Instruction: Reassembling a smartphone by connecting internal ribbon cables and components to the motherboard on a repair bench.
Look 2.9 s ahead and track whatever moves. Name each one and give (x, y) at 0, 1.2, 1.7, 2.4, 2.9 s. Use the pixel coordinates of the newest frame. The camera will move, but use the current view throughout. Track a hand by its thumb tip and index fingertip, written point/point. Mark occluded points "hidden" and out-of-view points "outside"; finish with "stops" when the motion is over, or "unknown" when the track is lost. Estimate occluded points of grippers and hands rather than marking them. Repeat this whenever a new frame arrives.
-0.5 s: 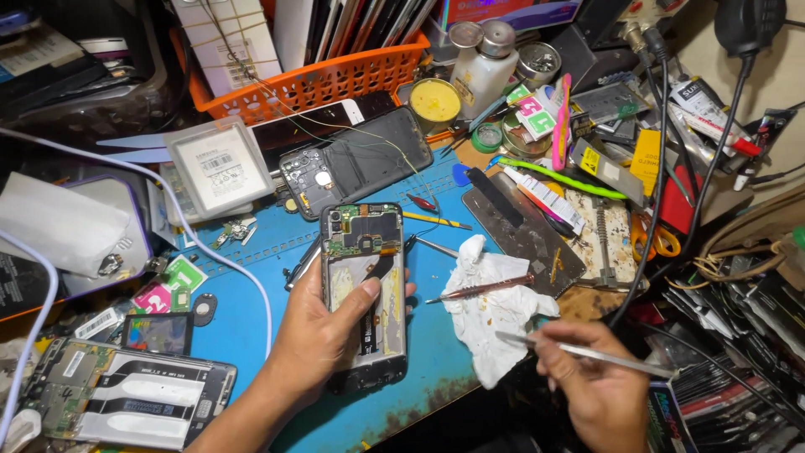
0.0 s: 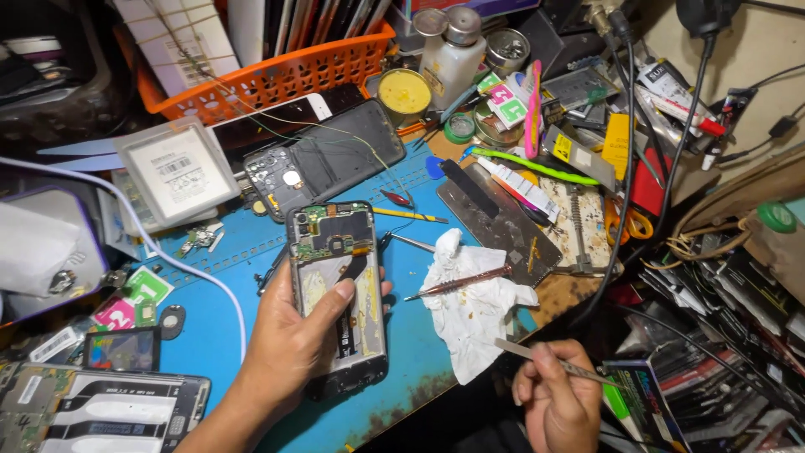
metal tweezers: (556, 364) (414, 252) (419, 248) (426, 268) (529, 277)
right hand: (542, 353)/(542, 356) (382, 278)/(390, 277) (387, 274)/(394, 271) (394, 300)/(402, 293) (479, 284)/(485, 281)

